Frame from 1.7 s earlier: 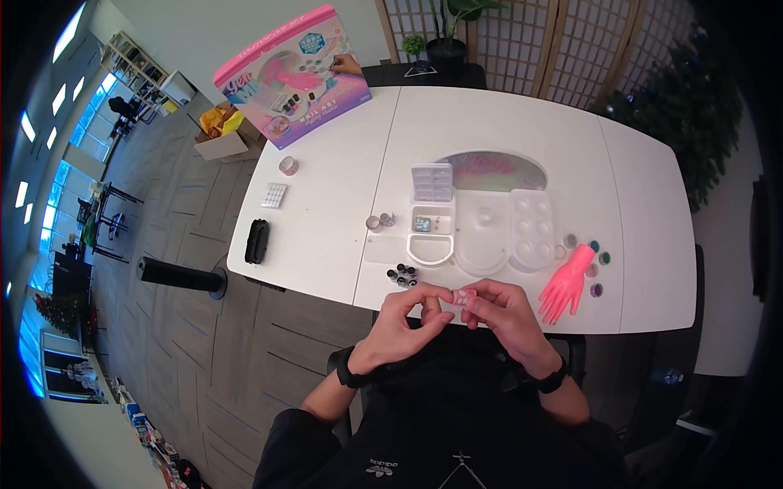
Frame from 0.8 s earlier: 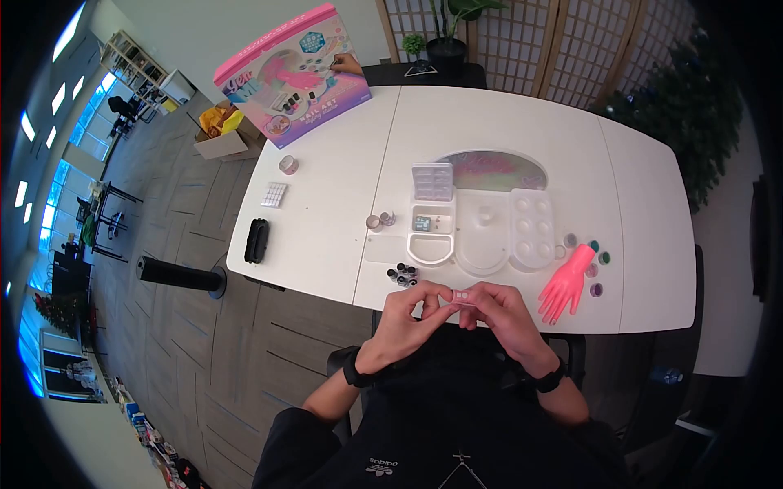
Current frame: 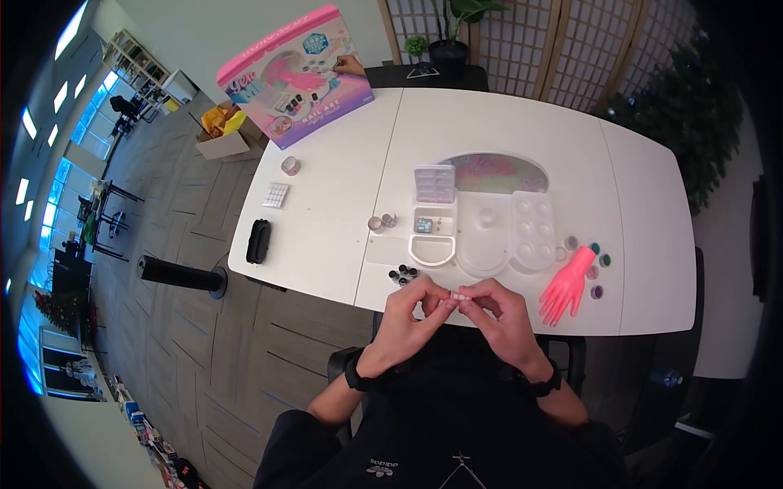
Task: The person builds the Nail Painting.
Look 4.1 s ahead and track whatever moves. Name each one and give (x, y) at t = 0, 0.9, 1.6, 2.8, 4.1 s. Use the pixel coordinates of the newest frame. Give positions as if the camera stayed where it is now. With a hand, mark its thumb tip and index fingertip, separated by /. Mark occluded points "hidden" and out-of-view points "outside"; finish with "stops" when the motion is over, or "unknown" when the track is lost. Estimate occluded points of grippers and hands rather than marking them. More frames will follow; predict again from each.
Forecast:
pink fake nail strip: (459, 296) (431, 220) hidden (426, 219) (426, 219)
white fake nail strip: (376, 224) hidden hidden (375, 222) (456, 295)
left hand: (452, 304)/(447, 298) (428, 227)/(424, 221) (422, 218)/(419, 216) (368, 218)/(372, 210) (428, 306)/(444, 304)
right hand: (463, 302)/(458, 293) (451, 275)/(459, 250) (453, 285)/(457, 261) (455, 286)/(457, 262) (472, 285)/(455, 294)

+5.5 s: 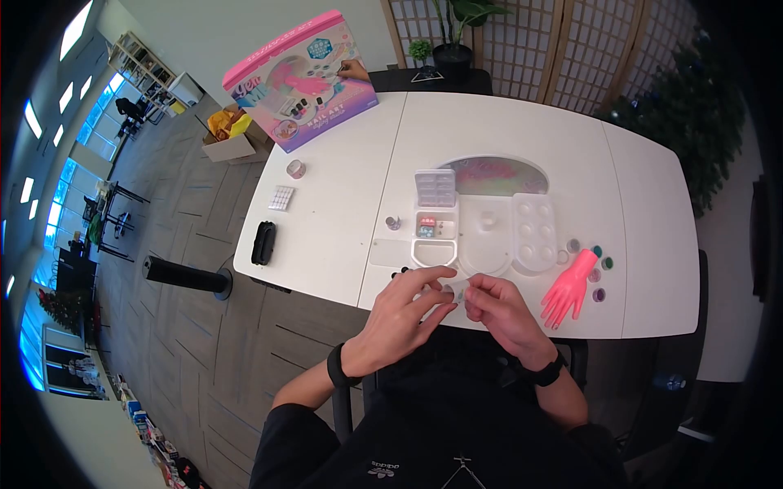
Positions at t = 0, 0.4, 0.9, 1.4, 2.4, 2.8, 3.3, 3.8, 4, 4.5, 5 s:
white fake nail strip: (454, 290) (458, 286) (458, 289) (454, 287) (465, 297) (461, 296) (462, 288) (464, 277) (466, 274) (467, 270) hidden
left hand: (445, 308)/(446, 301) (451, 308)/(451, 296) (441, 304)/(447, 301) (433, 304)/(444, 298) (446, 312)/(454, 304) (444, 309)/(448, 301) (454, 307)/(455, 299) (454, 290)/(452, 284) (455, 284)/(450, 272) (464, 278)/(467, 261) (442, 232)/(441, 220)
right hand: (465, 290)/(460, 293) (467, 293)/(458, 289) (469, 288)/(463, 293) (464, 295)/(455, 294) (476, 285)/(457, 290) (472, 290)/(454, 288) (467, 296)/(462, 289) (467, 287)/(466, 281) (470, 285)/(469, 279) (473, 280)/(472, 272) (471, 277)/(472, 260)

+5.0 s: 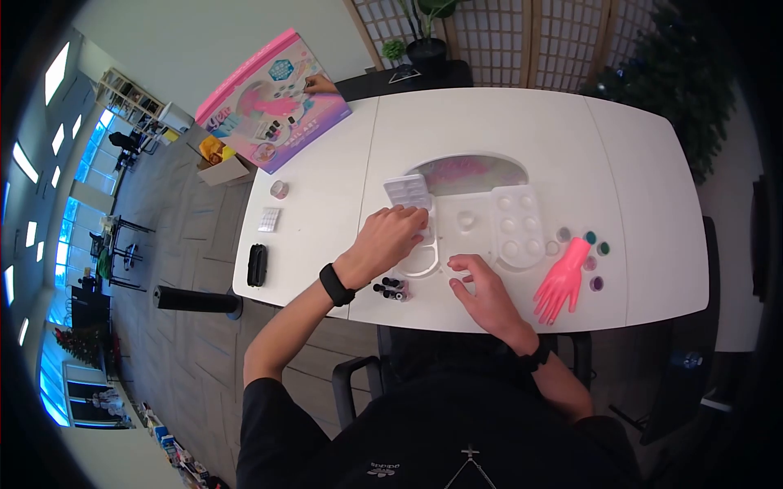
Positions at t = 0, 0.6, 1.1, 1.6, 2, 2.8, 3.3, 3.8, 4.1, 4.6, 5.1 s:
purple fake nail strip: (371, 233) (371, 233) (371, 233) (373, 232) (414, 261) (445, 290) (446, 282) (424, 228) stops
left hand: (419, 238)/(416, 227) (416, 234)/(420, 234) (367, 218)/(373, 216) (369, 240)/(366, 234) (407, 273)/(402, 266) (434, 302)/(431, 293) (432, 291)/(442, 278) (417, 235)/(417, 226) (417, 232)/(418, 224) (395, 232)/(399, 221) (358, 281)/(354, 232)
right hand: (452, 281)/(452, 264) (454, 281)/(451, 266) (455, 280)/(453, 265) (455, 279)/(453, 264) (436, 292)/(434, 265) (442, 301)/(438, 297) (443, 291)/(447, 280) (450, 283)/(455, 254) stops

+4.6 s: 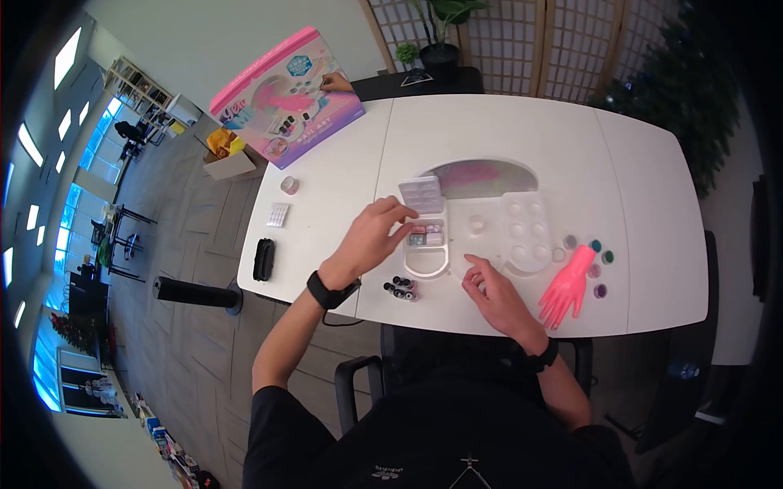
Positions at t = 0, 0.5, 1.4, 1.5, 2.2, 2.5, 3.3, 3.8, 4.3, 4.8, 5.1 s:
clear plastic cover: (389, 265) (375, 264) (414, 233) (415, 233) (424, 232) stops
purple nail polish bottle: (398, 281) (398, 281) (398, 281) (398, 281) (398, 281) (398, 281) (401, 262) (413, 256) stops
pink nail polish bottle: (410, 295) (410, 295) (410, 295) (410, 295) (410, 295) (410, 295) (410, 295) (410, 295) (410, 295) (415, 293) (443, 282)
left hand: (408, 231)/(413, 221) (367, 279)/(366, 231) (407, 250)/(404, 202) (407, 251)/(403, 203) (405, 249)/(408, 225) (394, 274)/(399, 260) (396, 257)/(397, 251) (410, 260)/(410, 249) (394, 288)/(396, 276) (405, 283)/(406, 275) (411, 268)/(413, 262)
right hand: (464, 286)/(467, 259) (463, 283)/(465, 256) (451, 269)/(447, 240) (451, 270)/(446, 240) (452, 265)/(444, 242) (452, 264)/(444, 241) (454, 271)/(448, 251) (444, 282)/(438, 267) (417, 306)/(417, 290) (417, 296)/(423, 284) (448, 274)/(445, 272)

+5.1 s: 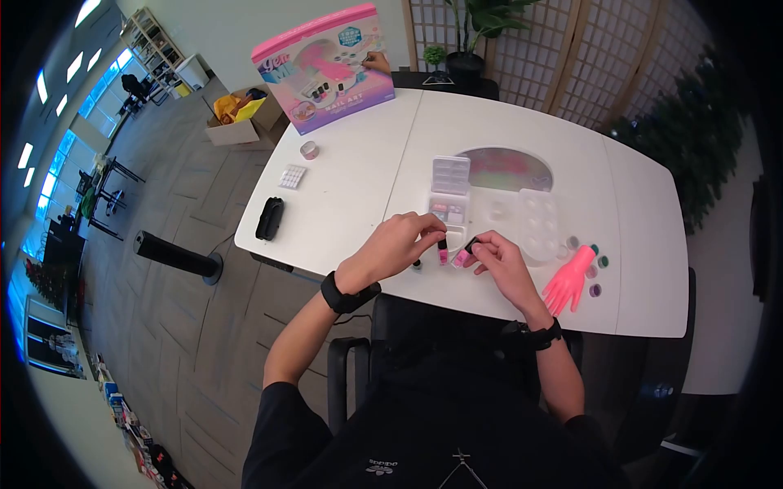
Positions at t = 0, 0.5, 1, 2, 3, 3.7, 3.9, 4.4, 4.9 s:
pink nail polish bottle: (443, 251) (452, 236) (446, 228) stops
pink nail polish bottle: (465, 256) (473, 258) (454, 272) hidden (454, 272) stops
green nail polish bottle: (417, 265) (417, 265) (417, 265) (420, 262) (523, 276) stops
black-capped nail polish bottle: hidden hidden hidden (401, 248) (455, 228) stops
purple glitter pot: (595, 290) (595, 290) (595, 290) (595, 290) (595, 290) (599, 288) (605, 275) (536, 201) (532, 202)
left hand: (439, 237)/(439, 232) (453, 229)/(453, 221) (445, 234)/(446, 221) (403, 253)/(403, 240) (453, 235)/(457, 222) (512, 287)/(522, 263) (505, 290)/(513, 267) (508, 281)/(517, 256) (504, 281)/(514, 256)
right hand: (472, 247)/(467, 247) (476, 259)/(476, 248) (453, 281)/(457, 268) (422, 271)/(425, 257) (521, 284)/(528, 273) (595, 294)/(602, 283) (600, 280)/(604, 269) (540, 208)/(536, 198) (544, 210)/(538, 199)

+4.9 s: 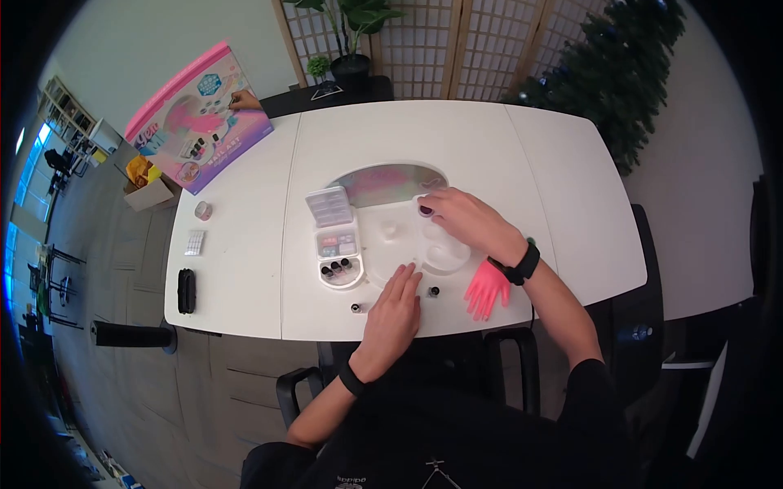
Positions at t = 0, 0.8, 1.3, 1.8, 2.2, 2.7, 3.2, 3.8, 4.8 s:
green glitter pot: (532, 237) (536, 226) (450, 206) stops
pink glitter pot: (517, 258) (517, 258) hidden hidden hidden (519, 259) (485, 230) (431, 230) (431, 230)
teal glitter pot: (515, 235) (515, 235) (515, 235) (515, 235) (515, 235) (515, 235) (515, 235) (515, 235) (458, 226)
right hand: (440, 215)/(432, 204) (533, 233)/(536, 223) (455, 211)/(453, 203) (457, 210)/(447, 202) (462, 223)/(436, 208) (522, 265)/(524, 256) (485, 237)/(486, 226) (435, 235)/(436, 224) (465, 233)/(462, 220)

